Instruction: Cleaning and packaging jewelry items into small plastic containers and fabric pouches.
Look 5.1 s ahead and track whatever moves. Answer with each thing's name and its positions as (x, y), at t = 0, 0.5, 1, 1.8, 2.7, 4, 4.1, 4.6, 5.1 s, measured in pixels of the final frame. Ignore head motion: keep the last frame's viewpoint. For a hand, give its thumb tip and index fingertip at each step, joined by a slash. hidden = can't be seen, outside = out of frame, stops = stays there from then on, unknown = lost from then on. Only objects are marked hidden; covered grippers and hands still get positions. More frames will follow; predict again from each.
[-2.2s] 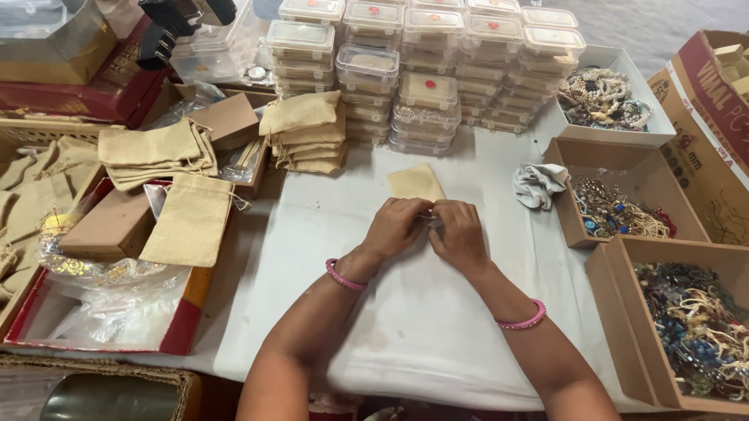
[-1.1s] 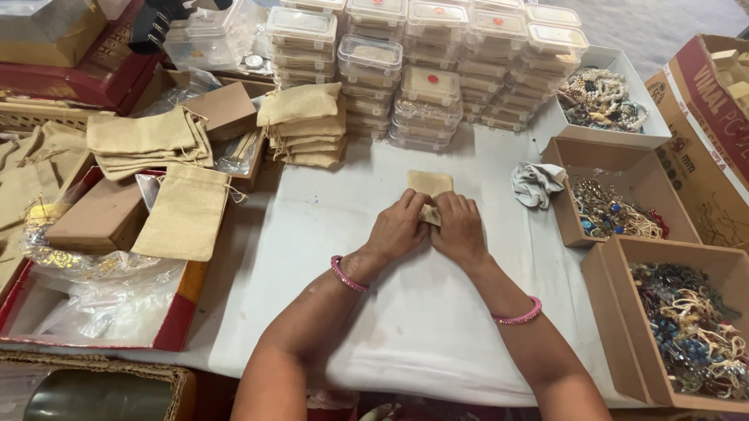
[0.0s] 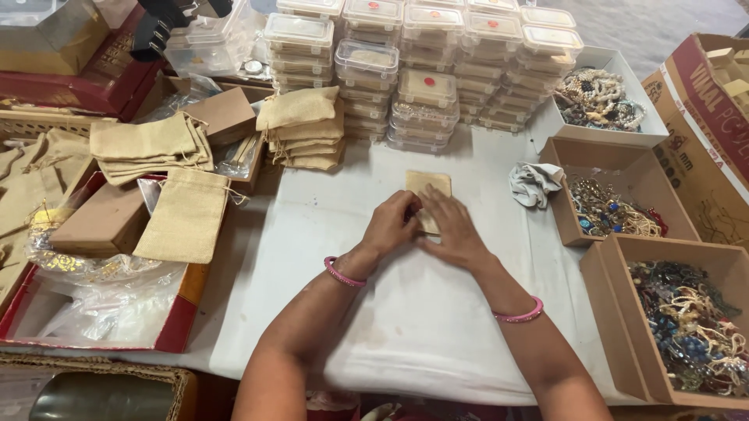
beige fabric drawstring pouch: (428, 199) (430, 203) (426, 203) (434, 214) (437, 228) (441, 229) (440, 227) (440, 231) (438, 217)
left hand: (416, 217)/(416, 205) (422, 237)/(427, 223) (414, 217)/(418, 209) (418, 202)/(417, 187) (423, 221)/(434, 193) (425, 211)/(417, 208) (425, 211)/(417, 205) (423, 216)/(411, 218) (411, 202)/(410, 202)
right hand: (418, 238)/(425, 194) (455, 207)/(450, 202) (433, 227)/(431, 209) (434, 212)/(446, 200) (440, 219)/(441, 212) (448, 212)/(446, 206) (445, 213)/(441, 208) (439, 215)/(445, 202) (432, 225)/(432, 208)

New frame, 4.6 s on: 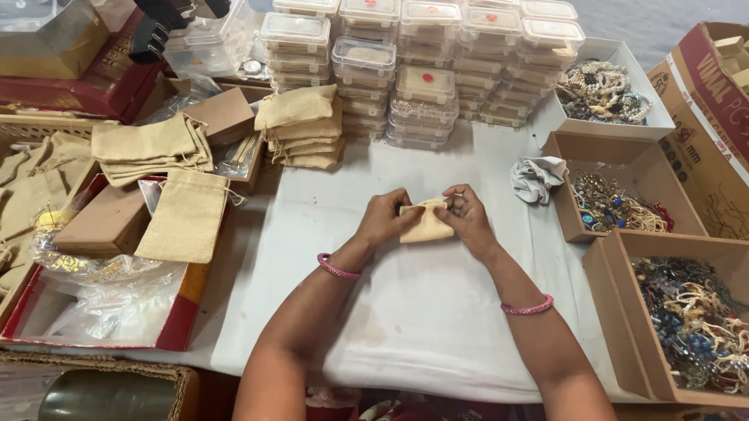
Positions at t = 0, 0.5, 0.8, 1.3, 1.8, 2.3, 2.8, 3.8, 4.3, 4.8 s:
beige fabric drawstring pouch: (426, 222) (422, 207) (425, 206) (426, 220) (429, 225) (440, 188) (551, 176) stops
white cleaning cloth: (537, 178) (537, 178) (537, 178) (537, 178) (537, 178) (537, 178) (539, 169) (429, 196) (412, 190) (427, 183)
left hand: (421, 210)/(409, 213) (408, 197)/(407, 197) (410, 194)/(410, 195) (424, 204)/(419, 193) (420, 207)/(413, 191) (420, 207)/(414, 186) (423, 221)/(424, 211) (413, 217)/(397, 195) outside outside
right hand: (437, 209)/(443, 196) (429, 219)/(430, 202) (427, 218)/(436, 201) (430, 211)/(440, 180) (434, 210)/(436, 189) (453, 200)/(454, 189) (520, 197)/(520, 161) (440, 202)/(434, 191) (421, 191)/(421, 181) (434, 186)/(433, 176)

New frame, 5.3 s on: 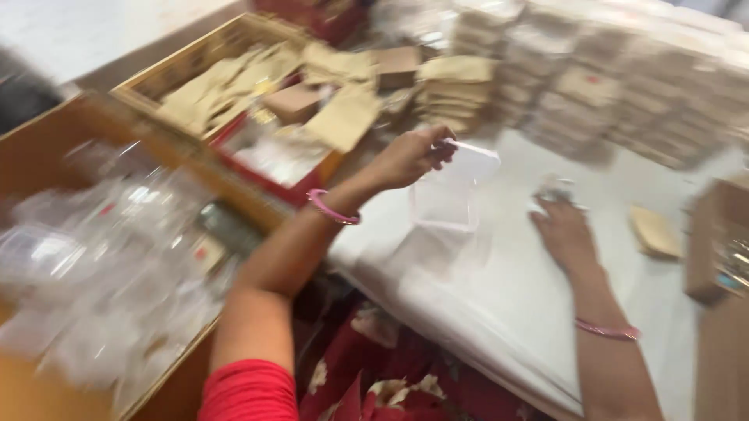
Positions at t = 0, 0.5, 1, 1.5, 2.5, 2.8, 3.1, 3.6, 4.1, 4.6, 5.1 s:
white cleaning cloth: (559, 193) (611, 177) (580, 175) (585, 175) (594, 193) (567, 179) (579, 195) (554, 192) (564, 184) (584, 201) (600, 179)
clear plastic container with hinged lid: (453, 187) (534, 202) (544, 200) (545, 218) (549, 221) (535, 210) (538, 224) (537, 227) (538, 225) (538, 221) (564, 206)
left hand: (453, 161)/(454, 151) (526, 171)/(523, 173) (536, 164)/(558, 180) (543, 170)/(556, 190) (550, 173)/(567, 185) (540, 167)/(560, 187) (541, 165)/(556, 195) (542, 170)/(555, 198) (543, 168)/(555, 199) (547, 171)/(564, 187) (558, 187)/(579, 177)
right hand: (533, 216)/(537, 199) (580, 197)/(588, 184) (542, 196)/(549, 178) (552, 201)/(560, 180) (565, 200)/(582, 186) (532, 208)/(537, 186) (547, 204)/(561, 189) (546, 223)/(539, 211) (551, 220)/(545, 202) (547, 221)/(561, 204) (561, 205)/(580, 189)

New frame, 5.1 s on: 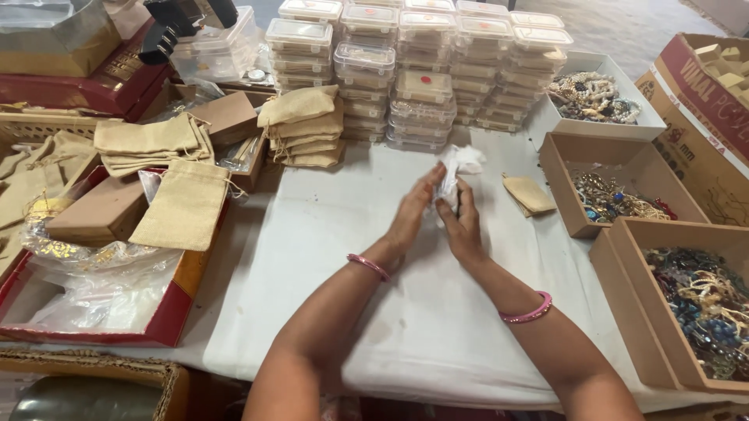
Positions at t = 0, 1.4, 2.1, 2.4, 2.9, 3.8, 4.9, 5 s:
white cleaning cloth: (460, 166) (436, 182) (431, 188) (477, 155) (431, 190) (437, 190) (467, 175) (466, 173)
clear plastic container with hinged lid: (442, 199) (426, 205) (420, 186) (442, 202) (426, 185) (432, 192) (441, 203) (438, 202)
left hand: (430, 185)/(442, 165) (442, 223)/(439, 180) (434, 213)/(420, 158) (426, 231)/(444, 175) (428, 222)/(432, 167) (430, 225)/(435, 186) (429, 231)/(445, 176) (428, 230)/(442, 179)
right hand: (439, 200)/(448, 177) (442, 213)/(428, 200) (445, 214)/(433, 204) (467, 198)/(459, 175) (437, 223)/(427, 210) (440, 213)/(430, 202) (471, 199)/(463, 181) (465, 199)/(455, 181)

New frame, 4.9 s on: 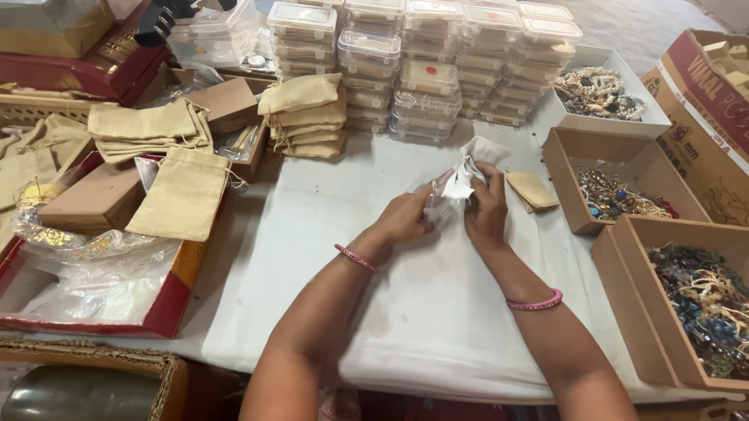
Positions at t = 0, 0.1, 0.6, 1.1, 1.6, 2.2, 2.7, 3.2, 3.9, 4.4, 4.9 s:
white cleaning cloth: (470, 170) (469, 168) (438, 183) (435, 189) (425, 197) (435, 191) (436, 185) (450, 174) (443, 185) (439, 184) (448, 183)
clear plastic container with hinged lid: (442, 196) (440, 196) (431, 184) (430, 188) (426, 185) (428, 185) (425, 175) (434, 196) (422, 188) (426, 163) (418, 165)
left hand: (430, 225)/(447, 169) (428, 224)/(444, 172) (426, 218)/(439, 158) (428, 223)/(434, 193) (434, 220)/(439, 178) (422, 210)/(433, 182) (430, 214)/(435, 164) (424, 224)/(445, 165) (430, 206)/(432, 163) (422, 177)/(432, 158) (429, 180)/(433, 164)
right hand: (474, 194)/(467, 176) (467, 193)/(457, 175) (451, 202)/(449, 190) (450, 209)/(445, 196) (437, 218)/(427, 205) (449, 203)/(438, 195) (449, 210)/(434, 207) (462, 191)/(459, 175) (450, 201)/(445, 188) (440, 201)/(433, 194) (436, 212)/(428, 200)

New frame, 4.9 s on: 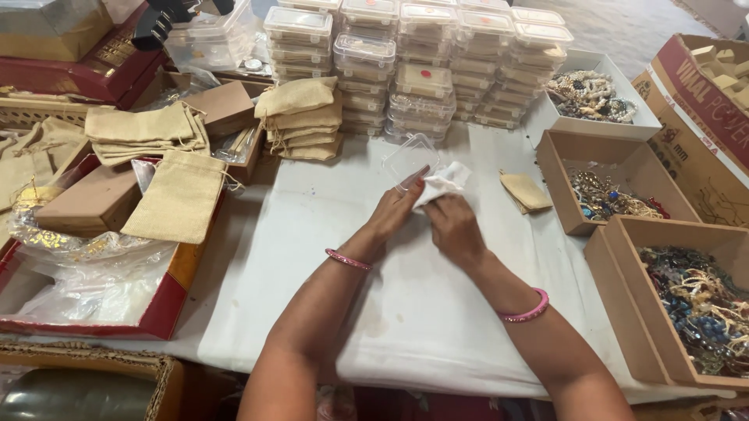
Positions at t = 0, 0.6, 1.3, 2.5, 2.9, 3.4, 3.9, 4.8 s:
white cleaning cloth: (442, 184) (443, 183) (431, 190) (453, 179) (435, 180) (428, 186) (440, 197) (417, 197)
left hand: (424, 181)/(427, 165) (430, 223)/(437, 185) (425, 212)/(430, 186) (414, 215)/(431, 176) (415, 215)/(426, 192) (414, 181)/(433, 180) (436, 199)/(435, 179) (383, 167)/(413, 167)
right hand: (431, 213)/(423, 201) (445, 209)/(436, 198) (436, 216)/(423, 203) (457, 195)/(449, 177) (433, 208)/(423, 196) (414, 226)/(409, 205) (451, 202)/(449, 172) (411, 226)/(400, 213)

